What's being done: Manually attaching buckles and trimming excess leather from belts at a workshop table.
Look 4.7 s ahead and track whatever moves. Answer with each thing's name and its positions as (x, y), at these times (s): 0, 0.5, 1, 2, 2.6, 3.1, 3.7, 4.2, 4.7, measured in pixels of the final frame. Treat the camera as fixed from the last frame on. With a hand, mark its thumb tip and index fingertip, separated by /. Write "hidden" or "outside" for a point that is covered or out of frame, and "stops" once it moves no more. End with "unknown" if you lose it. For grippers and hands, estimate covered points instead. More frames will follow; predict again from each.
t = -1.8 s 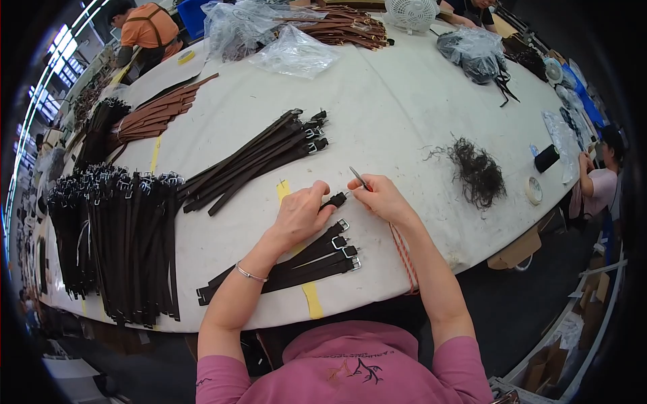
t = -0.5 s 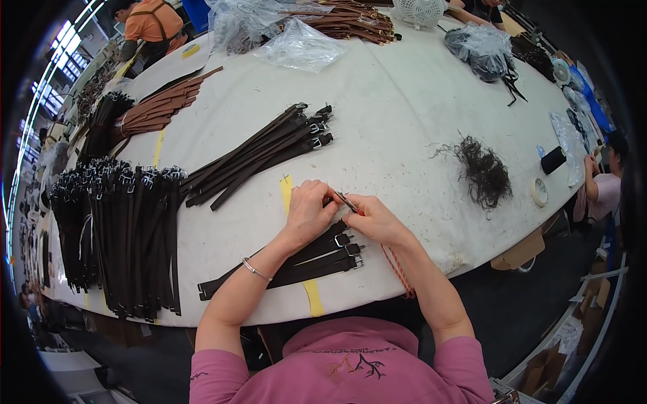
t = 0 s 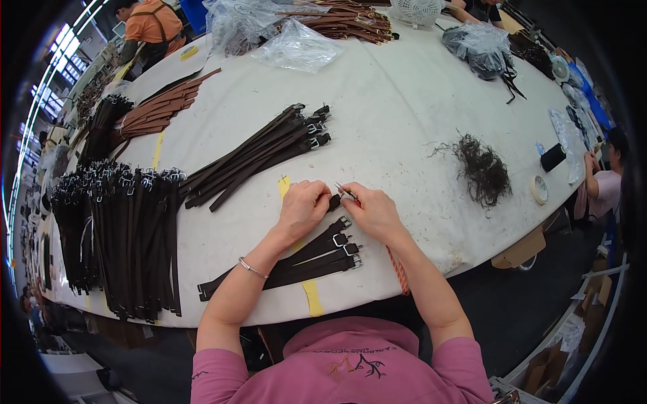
thread snips on an orange cord: (349, 194) (349, 183) (351, 184) (352, 184) (344, 198) (337, 197) (335, 196) (341, 191) (338, 203)
dark leather belt with silver buckle: (334, 203) (326, 202) (333, 198) (338, 202) (332, 201) (329, 199) (318, 206) (308, 212) (328, 194)
left hand: (326, 196)/(326, 196) (314, 194)/(311, 188) (338, 202)/(337, 194) (333, 200)/(336, 194) (328, 195)/(327, 191) (324, 193)/(323, 190) unknown
right hand: (345, 199)/(346, 192) (348, 190)/(350, 190) (347, 193)/(353, 196) (351, 194)/(357, 195) (348, 207)/(356, 201) (343, 206)/(350, 203) (350, 209)/(346, 202) (350, 198)/(353, 194) (342, 209)/(352, 205)

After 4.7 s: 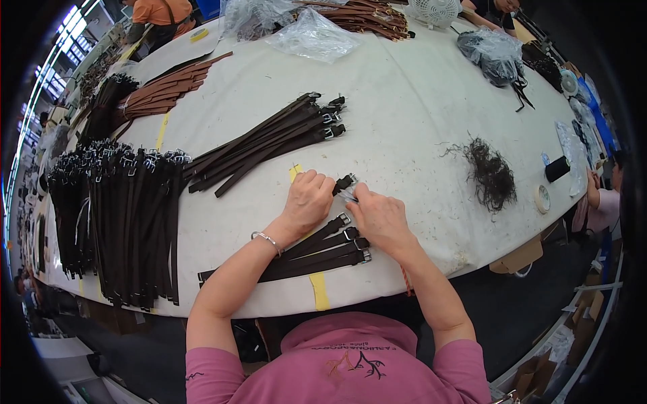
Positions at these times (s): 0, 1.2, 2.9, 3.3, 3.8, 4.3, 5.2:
thread snips on an orange cord: (349, 196) (345, 189) (348, 190) (348, 190) (355, 173) (353, 174) (359, 177)
dark leather belt with silver buckle: (339, 186) (342, 181) (344, 180) (342, 181) (310, 210) (313, 209) (333, 195)
left hand: (327, 193)/(326, 193) (335, 192)/(327, 186) (331, 187)/(328, 183) (329, 184)/(326, 183) (317, 176)/(316, 174) (315, 176)/(313, 175) (327, 189)/(324, 184)
right hand: (353, 203)/(363, 199) (351, 200)/(359, 195) (350, 199)/(361, 194) (353, 198)/(364, 191) (352, 184)/(353, 169) (352, 185)/(354, 173) (356, 190)/(357, 176)

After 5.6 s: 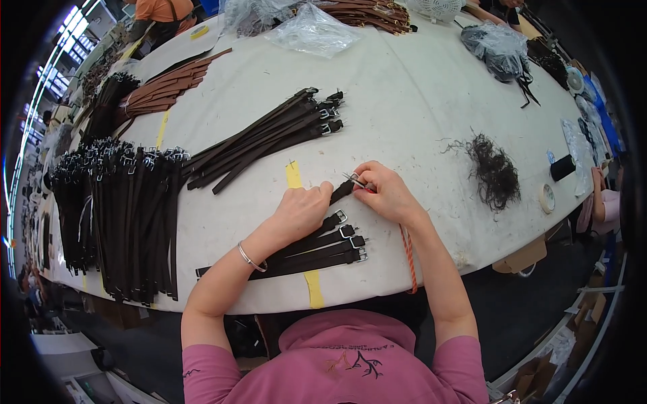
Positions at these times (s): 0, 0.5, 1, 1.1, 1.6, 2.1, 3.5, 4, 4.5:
thread snips on an orange cord: (358, 182) (365, 174) (356, 183) (356, 186) (355, 189) (356, 190) (354, 190) (356, 192) (348, 197)
left hand: (319, 201)/(318, 196) (335, 190)/(332, 187) (332, 186)/(334, 178) (332, 184)/(336, 173) (345, 194)/(350, 174) (342, 190)/(339, 188) (336, 192)/(336, 188) (333, 191)/(331, 190) (329, 193)/(333, 187)
right hand: (357, 190)/(359, 182) (357, 185)/(368, 176) (361, 193)/(371, 185) (362, 195)/(371, 187) (359, 198)/(369, 190) (359, 197)/(370, 192) (360, 200)/(368, 195) (360, 200)/(368, 197) (362, 208)/(363, 202)

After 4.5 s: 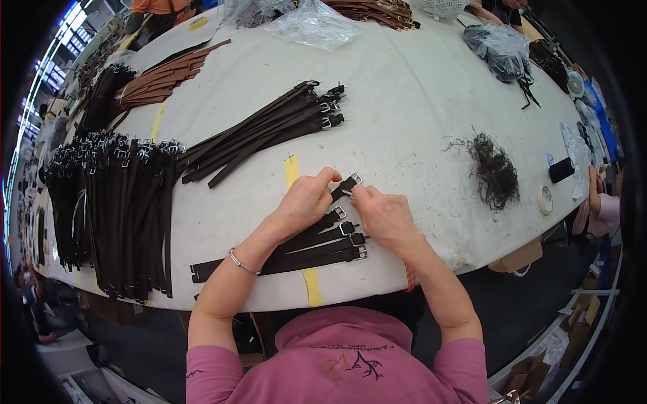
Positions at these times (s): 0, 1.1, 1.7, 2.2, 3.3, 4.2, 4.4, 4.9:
thread snips on an orange cord: (348, 193) (351, 197) (348, 195) (349, 194) (345, 194) (399, 238) (432, 206) (463, 127)
left hand: (329, 188)/(333, 182) (332, 193)/(330, 191) (333, 198)/(329, 195) (331, 193)/(328, 192) (331, 190)/(328, 190) (455, 153)/(445, 154) (449, 153)/(445, 149) (322, 214)/(311, 200)
right hand: (362, 204)/(363, 199) (357, 205)/(366, 200) (364, 209)/(362, 200) (361, 205)/(362, 198) (351, 204)/(359, 198) (395, 245)/(405, 236) (413, 208)/(410, 218) (458, 129)/(449, 135)

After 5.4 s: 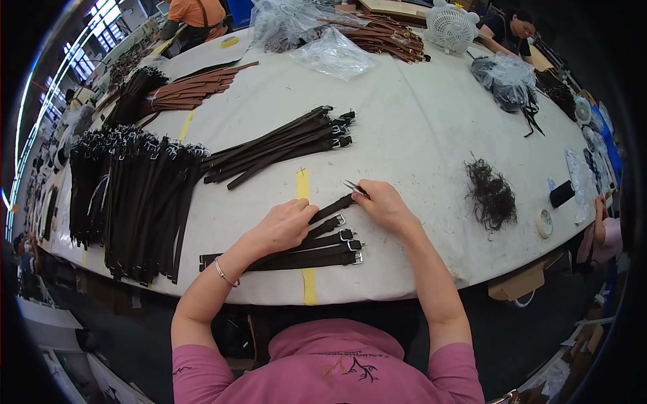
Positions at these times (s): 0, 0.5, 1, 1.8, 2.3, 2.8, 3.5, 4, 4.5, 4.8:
thread snips on an orange cord: (357, 189) (361, 188) (351, 205) (322, 220) (412, 157) (410, 167) (388, 167) (378, 171) (360, 169) (357, 179)
dark leather belt with silver buckle: (328, 211) (309, 213) (316, 222) hidden hidden hidden hidden hidden hidden hidden
small bunch of dark buckled belts: (300, 254) (300, 254) (300, 254) (300, 254) (315, 247) (314, 235) (334, 199) (331, 204) (322, 202) (319, 200)
left hand: (303, 226)/(313, 212) (281, 230)/(296, 218) (303, 246)/(305, 227) (311, 247)/(310, 226) (314, 264)/(308, 226) (304, 247)/(301, 237) (321, 210)/(322, 197) (324, 215)/(317, 201) (319, 216)/(309, 204) (318, 223)/(311, 206)
right hand: (356, 197)/(361, 196) (359, 197)/(357, 191) (349, 211)/(347, 203) (332, 223)/(342, 218) (401, 154)/(400, 162) (406, 166)/(411, 169) (379, 164)/(368, 171) (367, 169)/(360, 178) (347, 170)/(349, 181) (345, 175)/(354, 186)

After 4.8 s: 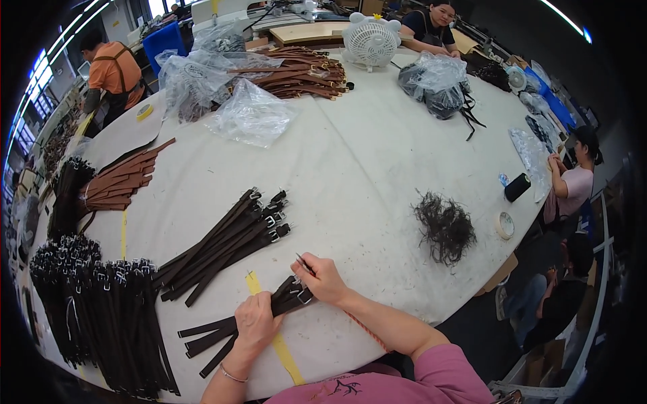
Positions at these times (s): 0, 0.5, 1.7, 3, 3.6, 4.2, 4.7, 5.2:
thread snips on an orange cord: (305, 265) (307, 288) (281, 285) (291, 274) (291, 273) (322, 253) (327, 255) (366, 242)
small bunch of dark buckled belts: (276, 304) (276, 310) (242, 326) (243, 337) (241, 337) (275, 304) (268, 323) (224, 315)
left hand: (281, 311)/(270, 300) (271, 322)/(270, 305) (267, 303)/(267, 294) (277, 302)/(272, 289) (278, 301)/(270, 288) (267, 315)/(256, 312) (274, 328)/(266, 334) (237, 316)/(230, 324)
right hand: (293, 266)/(304, 271) (295, 290)/(296, 286) (275, 290)/(284, 286) (277, 283)/(282, 276) (279, 283)/(284, 278) (305, 256)/(305, 265) (316, 256)/(304, 265) (351, 243)/(345, 248)

